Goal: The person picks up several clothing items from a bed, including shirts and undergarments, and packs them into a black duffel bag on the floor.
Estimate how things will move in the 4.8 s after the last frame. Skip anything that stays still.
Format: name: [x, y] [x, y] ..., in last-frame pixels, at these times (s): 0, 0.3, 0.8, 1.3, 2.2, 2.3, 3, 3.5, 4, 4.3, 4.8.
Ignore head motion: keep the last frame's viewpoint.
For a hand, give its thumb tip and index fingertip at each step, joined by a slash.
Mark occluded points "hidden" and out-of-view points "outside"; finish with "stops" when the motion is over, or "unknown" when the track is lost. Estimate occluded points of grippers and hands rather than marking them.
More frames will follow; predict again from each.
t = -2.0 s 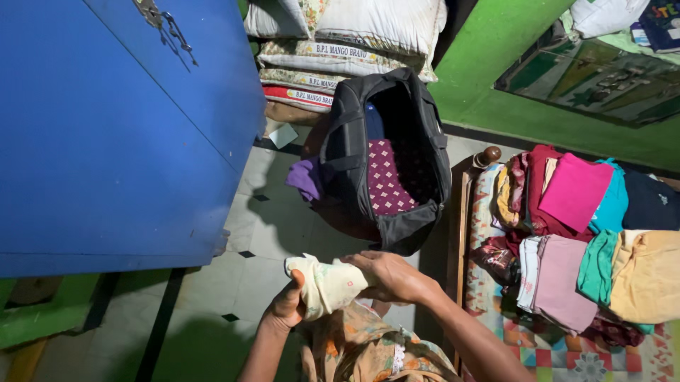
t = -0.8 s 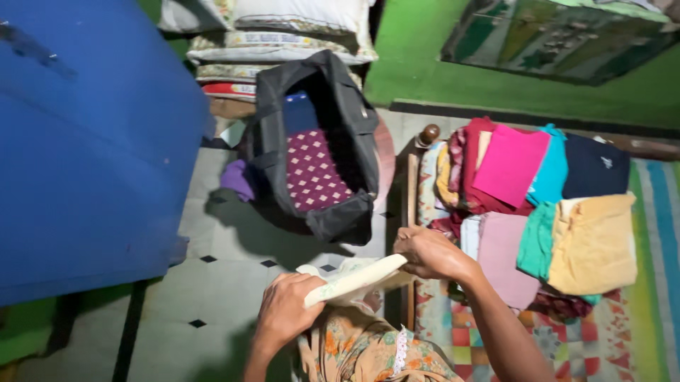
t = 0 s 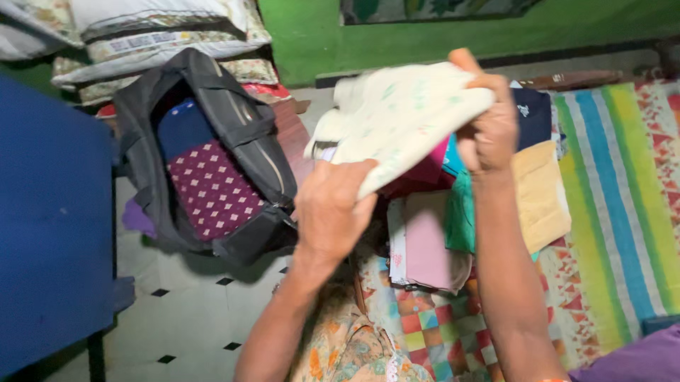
cream floral-print shirt: [402, 119] [431, 123] [413, 152] [406, 151] [398, 166] [398, 166] [400, 160] [405, 148] [397, 145] [397, 144] [399, 150]
left hand: [369, 192]/[372, 164] [418, 221]/[429, 202] [385, 221]/[390, 209] [386, 161]/[382, 148] [357, 124]/[351, 121] [357, 122]/[354, 121] [339, 127]/[338, 130] [389, 153]/[396, 146] [432, 160]/[432, 162] [439, 163]/[443, 161] [355, 135]/[349, 130]
right hand: [466, 101]/[472, 87] [504, 191]/[495, 184] [455, 209]/[455, 197] [435, 179]/[439, 172] [412, 109]/[418, 110] [411, 109]/[418, 111] [438, 107]/[443, 107] [424, 182]/[435, 170] [428, 204]/[431, 193] [424, 199]/[429, 187] [437, 152]/[439, 145]

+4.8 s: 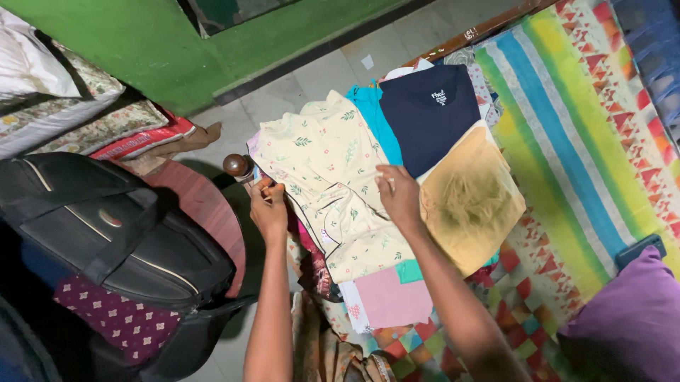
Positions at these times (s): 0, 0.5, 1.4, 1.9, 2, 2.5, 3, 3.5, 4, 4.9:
cream floral-print shirt: [335, 188] [337, 191] [335, 189] [335, 186] [334, 185] [346, 182] [343, 175] [343, 174] [346, 180] [349, 196]
left hand: [278, 185]/[270, 181] [272, 187]/[269, 184] [251, 144]/[253, 135] [276, 163]/[254, 149] [324, 201]/[307, 174] [337, 198]/[332, 183] [351, 257]/[328, 241] [372, 263]/[351, 240] [350, 273]/[339, 258] [371, 267]/[361, 237]
right hand: [379, 179]/[379, 168] [378, 137]/[382, 136] [342, 109]/[349, 108] [352, 106]/[355, 96] [354, 137]/[353, 127] [389, 231]/[394, 209] [398, 243]/[407, 218] [410, 241]/[406, 228] [413, 251]/[412, 223] [410, 277]/[391, 267]

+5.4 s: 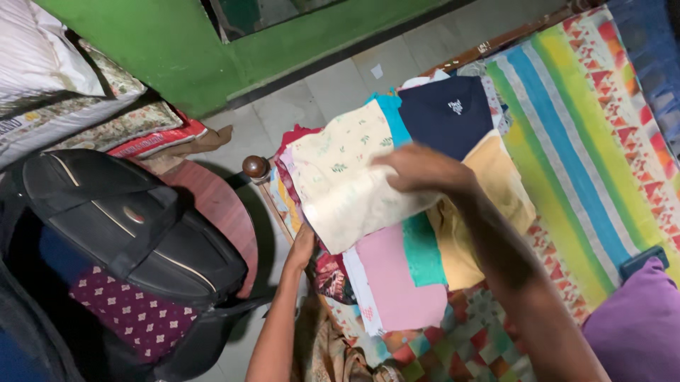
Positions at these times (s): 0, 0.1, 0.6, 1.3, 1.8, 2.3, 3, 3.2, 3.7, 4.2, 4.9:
cream floral-print shirt: [353, 180] [345, 179] [346, 170] [346, 174] [343, 177] [342, 175] [344, 180] [344, 181] [340, 178] [343, 175] [340, 185]
left hand: [310, 216]/[324, 223] [297, 216]/[311, 229] [324, 223]/[329, 222] [326, 245]/[304, 223] [305, 188]/[286, 170] [325, 165]/[303, 152] [375, 148]/[348, 135] [368, 146]/[352, 134] [349, 163]/[348, 136] [311, 240]/[300, 235] [328, 247]/[328, 246]
right hand: [397, 179]/[372, 167] [368, 133]/[350, 117] [395, 192]/[410, 173] [390, 213]/[406, 191] [328, 214]/[347, 170] unknown

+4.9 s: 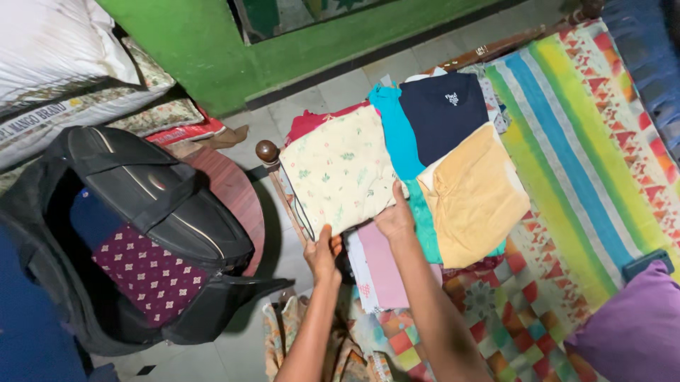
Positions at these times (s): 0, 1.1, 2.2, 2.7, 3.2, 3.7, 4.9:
cream floral-print shirt: [340, 170] [331, 256] [181, 271] [146, 223] [150, 234] [153, 237] [172, 258]
left hand: [327, 226]/[328, 227] [294, 288]/[298, 268] [191, 298]/[180, 280] [144, 250]/[125, 240] [149, 258]/[144, 267] [130, 246]/[121, 257] [153, 246]/[143, 254]
right hand: [392, 185]/[381, 182] [369, 240]/[359, 230] [205, 274]/[199, 256] [173, 224]/[172, 210] [160, 253]/[131, 237] [168, 278]/[146, 257] [169, 241]/[171, 232]

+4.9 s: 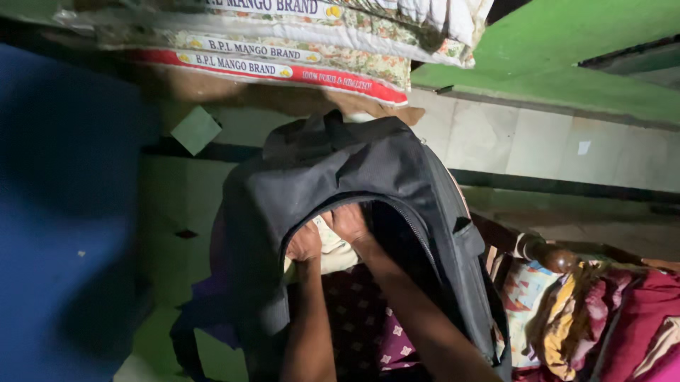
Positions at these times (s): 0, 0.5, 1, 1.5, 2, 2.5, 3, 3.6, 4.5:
cream floral-print shirt: [325, 244] [327, 231] [365, 323] stops
left hand: [303, 207]/[284, 206] [326, 248]/[292, 237] [367, 371]/[360, 351] outside outside outside outside [549, 344]/[535, 315] outside
right hand: [320, 208]/[322, 195] [339, 252]/[348, 219] [388, 380]/[399, 347] outside outside outside outside [595, 367]/[606, 354] outside

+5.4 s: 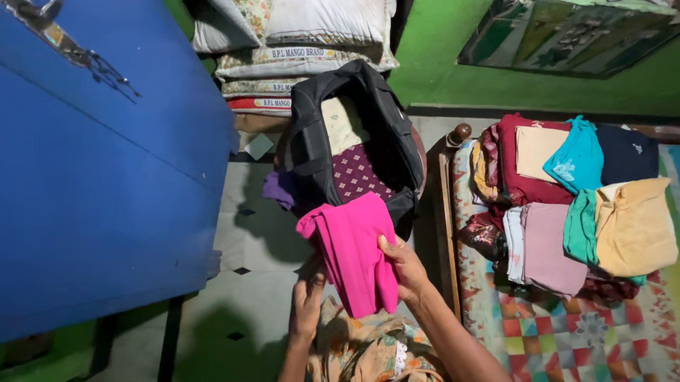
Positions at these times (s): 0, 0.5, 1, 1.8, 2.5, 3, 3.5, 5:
left hand: [320, 276]/[323, 272] [332, 277]/[331, 267] [281, 289]/[275, 275] [213, 208]/[209, 200] [211, 279]/[203, 268] [283, 272]/[295, 271] [176, 297]/[189, 311] [273, 288]/[274, 272]
right hand: [382, 236]/[369, 227] [342, 261]/[369, 205] [337, 243]/[327, 234] [291, 165]/[280, 162] [298, 214]/[299, 211] [286, 285]/[289, 240] [346, 201]/[342, 197] [336, 261]/[326, 237]

